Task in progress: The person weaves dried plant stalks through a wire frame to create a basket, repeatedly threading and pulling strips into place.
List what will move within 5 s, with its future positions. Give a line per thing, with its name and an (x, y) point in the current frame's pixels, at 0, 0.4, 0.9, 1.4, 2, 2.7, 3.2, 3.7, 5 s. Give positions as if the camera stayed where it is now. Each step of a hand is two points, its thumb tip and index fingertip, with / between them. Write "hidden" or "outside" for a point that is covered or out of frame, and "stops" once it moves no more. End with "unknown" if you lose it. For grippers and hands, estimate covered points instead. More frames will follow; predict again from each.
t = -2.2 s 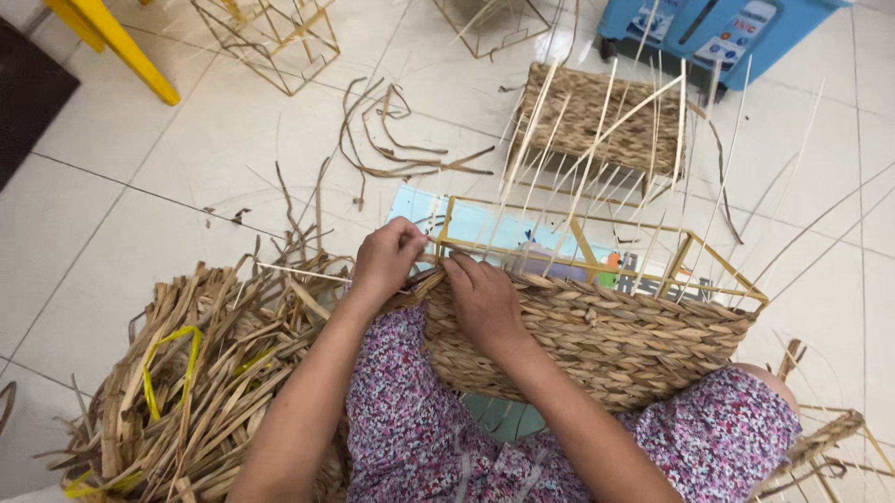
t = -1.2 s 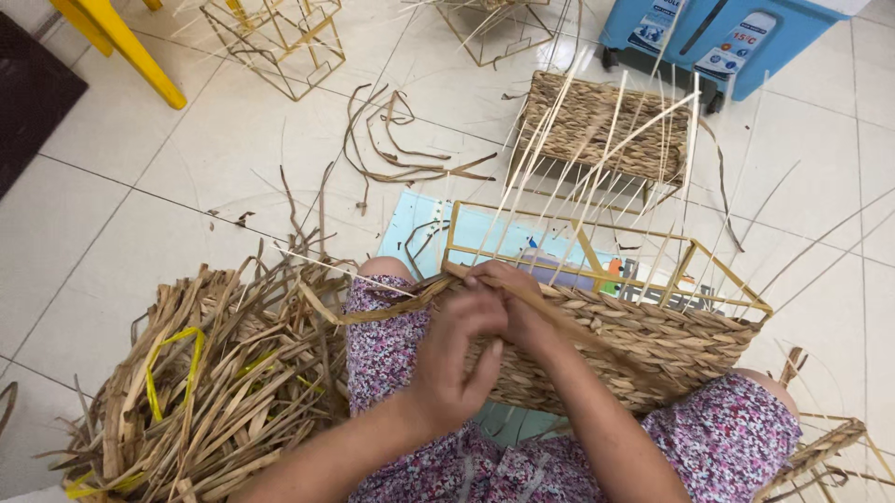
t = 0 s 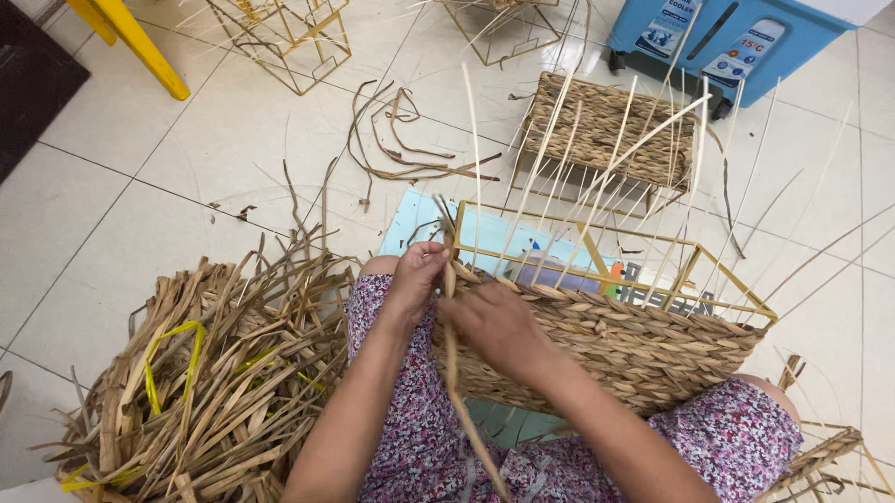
partly woven wire-frame basket: (604, 330) (594, 332) (593, 333) (595, 331) (592, 326) (595, 337) (608, 345) stops
long dried plant stalk: (454, 384) (470, 383) (459, 387) (450, 397) (466, 434) (498, 387) (497, 282) (529, 393) (635, 382)
short dried plant stalk: (442, 231) (437, 237) (428, 241) (425, 241) (455, 284) (552, 377) (509, 350) (470, 325) (498, 275)
left hand: (446, 251)/(449, 248) (442, 257)/(455, 255) (445, 258)/(458, 257) (442, 260)/(454, 259) (442, 259)/(451, 264) (452, 292)/(464, 272) (464, 274)/(468, 267) (475, 277)/(469, 274) (479, 298)/(493, 277)
right hand: (456, 328)/(442, 305) (486, 268)/(480, 261) (457, 286)/(453, 263) (442, 284)/(439, 267) (432, 355)/(430, 338) (630, 436)/(635, 398) (468, 318)/(461, 305) (533, 313)/(531, 302) (502, 275)/(490, 270)

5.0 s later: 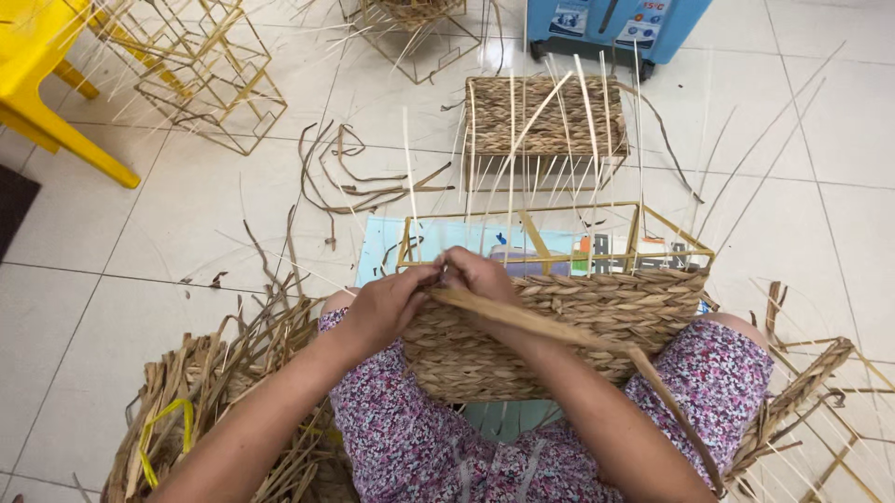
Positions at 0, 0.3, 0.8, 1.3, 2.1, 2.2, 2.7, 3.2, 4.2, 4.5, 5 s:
long dried plant stalk: (587, 340) (589, 346) (614, 333) (618, 333) (489, 314) (519, 334) (486, 312) (498, 309) (650, 314) (658, 314) (610, 327)
short dried plant stalk: (442, 272) (443, 296) (457, 269) (458, 279) (459, 294) (460, 296) (486, 279) (490, 277) (494, 263) (497, 279) (489, 287)
left hand: (427, 297)/(435, 275) (436, 280)/(440, 271) (434, 289)/(440, 281) (438, 281)/(440, 278) (454, 288)/(458, 277) (453, 280)/(452, 275) (451, 283)/(454, 275) (460, 271)/(462, 261) (471, 281)/(479, 270) (472, 263)/(468, 259) (472, 274)/(469, 270)
right hand: (448, 272)/(438, 270) (469, 318)/(447, 313) (455, 295)/(450, 273) (455, 301)/(449, 292) (484, 295)/(486, 297) (481, 271)/(466, 275) (497, 302)/(491, 267) (510, 291)/(515, 275) (513, 256)/(527, 255) (530, 294)/(528, 286) (501, 274)/(496, 277)

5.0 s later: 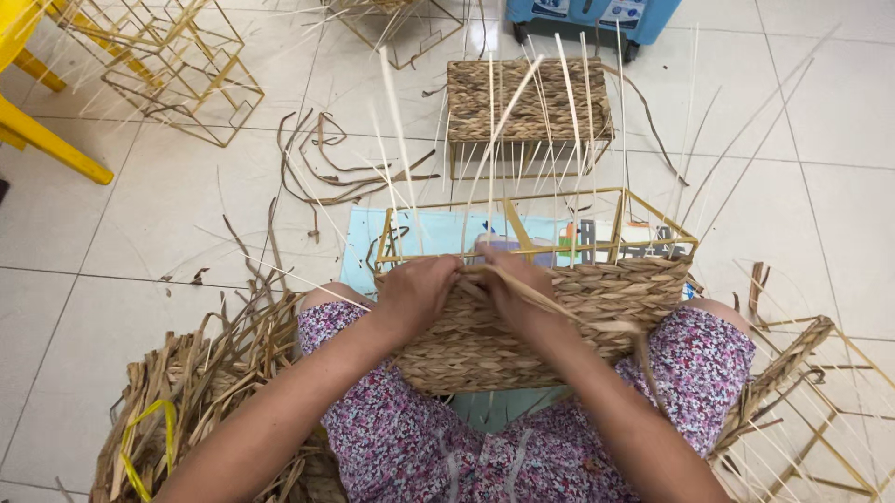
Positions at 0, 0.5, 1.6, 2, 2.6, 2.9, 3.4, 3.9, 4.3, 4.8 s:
partly woven wire-frame basket: (534, 300) (530, 300) (531, 303) (523, 301) (509, 306) (501, 297) (506, 304) (512, 300) stops
long dried plant stalk: (594, 324) (602, 334) (492, 282) (498, 290) (496, 302) (513, 298) (495, 302) (485, 327) stops
short dried plant stalk: (473, 286) (474, 297) (496, 278) (504, 271) hidden hidden hidden hidden hidden hidden
wide dried plant stalk: hidden hidden hidden hidden hidden hidden hidden outside outside (290, 355)
left hand: (455, 273)/(452, 270) (455, 270)/(454, 266) (475, 274)/(476, 267) (470, 276)/(470, 272) (254, 263)/(260, 254) (191, 433)/(199, 438) (225, 394)/(227, 385) (24, 378)/(1, 352) outside (300, 344)/(322, 344)
right hand: (485, 273)/(481, 275) (485, 321)/(471, 303) (499, 263)/(493, 246) (513, 293)/(514, 273) (528, 289)/(547, 289) (567, 290)/(577, 289) (536, 305)/(549, 307) (457, 350)/(459, 345) (407, 403)/(407, 393) (483, 371)/(477, 361)

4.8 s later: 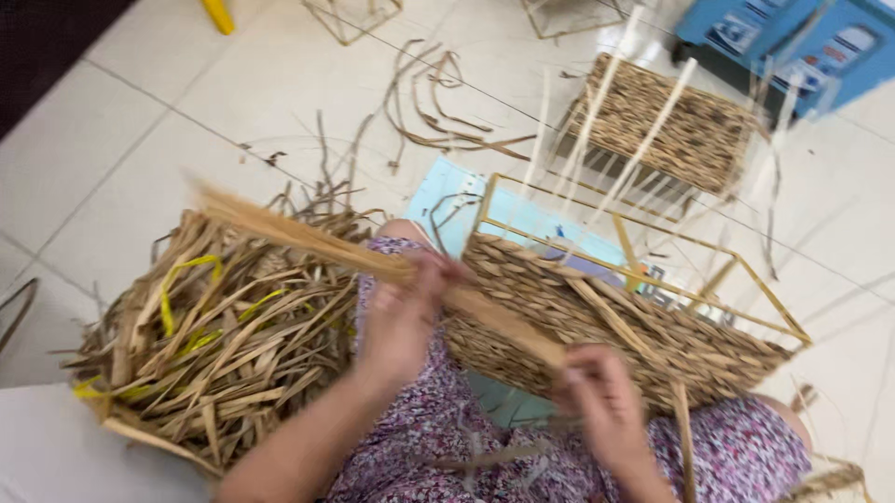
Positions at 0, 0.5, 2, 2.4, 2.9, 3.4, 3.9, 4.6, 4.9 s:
partly woven wire-frame basket: (615, 310) (615, 310) (633, 333) (636, 335) (637, 335) (630, 335) (627, 329) stops
long dried plant stalk: (650, 356) (650, 356) (821, 480) (843, 491) (847, 495) (668, 350) (711, 319) (706, 325) (755, 357)
wide dried plant stalk: (406, 272) (718, 392) (806, 404) (823, 454) (795, 346) (833, 453) (681, 422) (693, 439) (698, 444)
left hand: (431, 270)/(448, 279) (570, 321)/(573, 304) (620, 280)/(621, 276) (626, 295)/(639, 290) (635, 284)/(630, 278) (631, 283)/(634, 284) (652, 287)/(640, 287) (655, 281)/(654, 273) (657, 280)/(659, 270)
right hand: (573, 375)/(569, 363) outside (625, 290)/(634, 287) (679, 352)/(685, 345) (669, 301)/(672, 274) (702, 330)/(670, 308) (720, 322)/(708, 323) (724, 349)/(725, 343) (821, 413)/(813, 401)

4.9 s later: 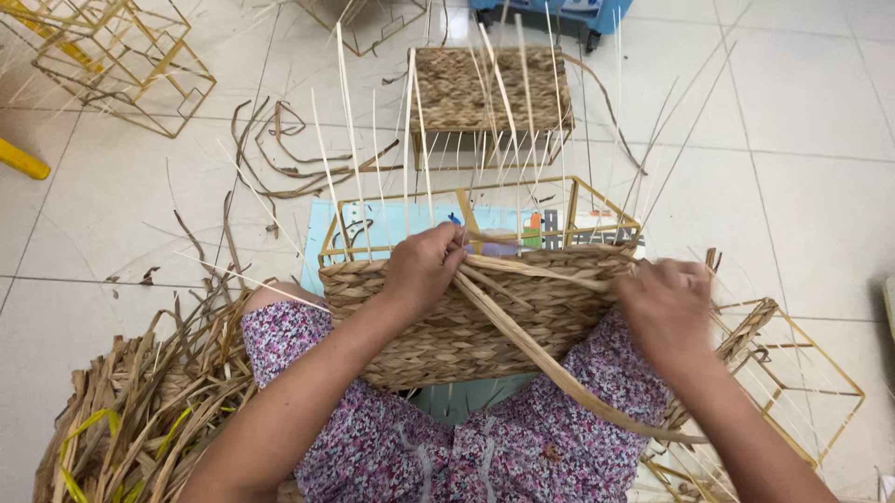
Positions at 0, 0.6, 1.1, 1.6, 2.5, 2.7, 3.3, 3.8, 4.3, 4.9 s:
long dried plant stalk: (559, 277) (488, 268) (617, 295) (588, 377) (464, 308) (464, 308) (486, 300) (527, 340) stops
wide dried plant stalk: (552, 370) (592, 292) (613, 225) (626, 237) (525, 380) (542, 354) (560, 324) (383, 337) (426, 292) (581, 223)
left hand: (465, 250)/(462, 242) (466, 256)/(458, 245) (475, 256)/(473, 253) (471, 257)/(472, 251) (461, 257)/(460, 262) (459, 260)/(453, 265) (464, 255)/(470, 260) (472, 254)/(467, 265) (461, 165)/(447, 153) (487, 222)/(484, 220)
right hand: (639, 292)/(631, 285) (517, 302)/(510, 288) (505, 270)/(500, 250) (460, 309)/(468, 299) (479, 279)/(471, 258) (470, 266)/(476, 251) (479, 269)/(477, 252) (501, 231)/(487, 227) (522, 231)/(512, 216) (618, 185)/(621, 184)

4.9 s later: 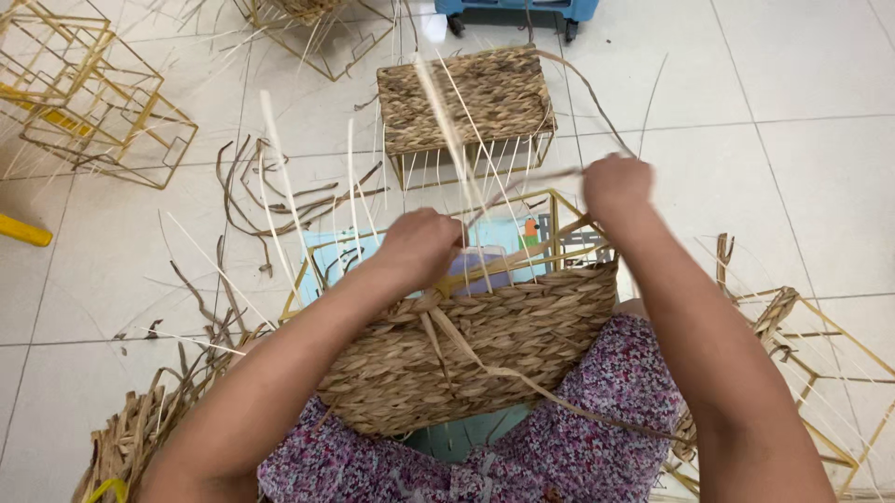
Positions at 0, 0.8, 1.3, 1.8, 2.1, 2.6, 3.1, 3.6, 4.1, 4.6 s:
partly woven wire-frame basket: (454, 328) (455, 331) (440, 337) (434, 337) (428, 349) (439, 350) (447, 337) (444, 337) (438, 331) (445, 327)
long dried plant stalk: (510, 373) (510, 373) (492, 374) (476, 364) (457, 368) (452, 345) (488, 374) (506, 367) (547, 365) (655, 403)
wide dried plant stalk: (559, 238) (599, 226) (560, 247) (473, 327) (442, 333) (400, 418) (608, 354) (654, 350) (622, 367) (635, 316)
left hand: (452, 254)/(451, 251) (490, 281)/(483, 264) (432, 314)/(428, 298) (422, 400)/(433, 397) (429, 403)/(412, 346) (391, 496)/(403, 482) (516, 480)/(535, 465) (412, 298)/(417, 285) (441, 294)/(443, 283) (450, 289)/(445, 286)
right hand: (598, 187)/(602, 186) (729, 171)/(774, 142) (528, 388)/(521, 359) (504, 377)/(497, 350) (474, 377)/(473, 352) (461, 392)/(449, 372) (560, 314)/(541, 306) (597, 303)/(592, 314) (586, 363)/(558, 367) (491, 296)/(480, 283)

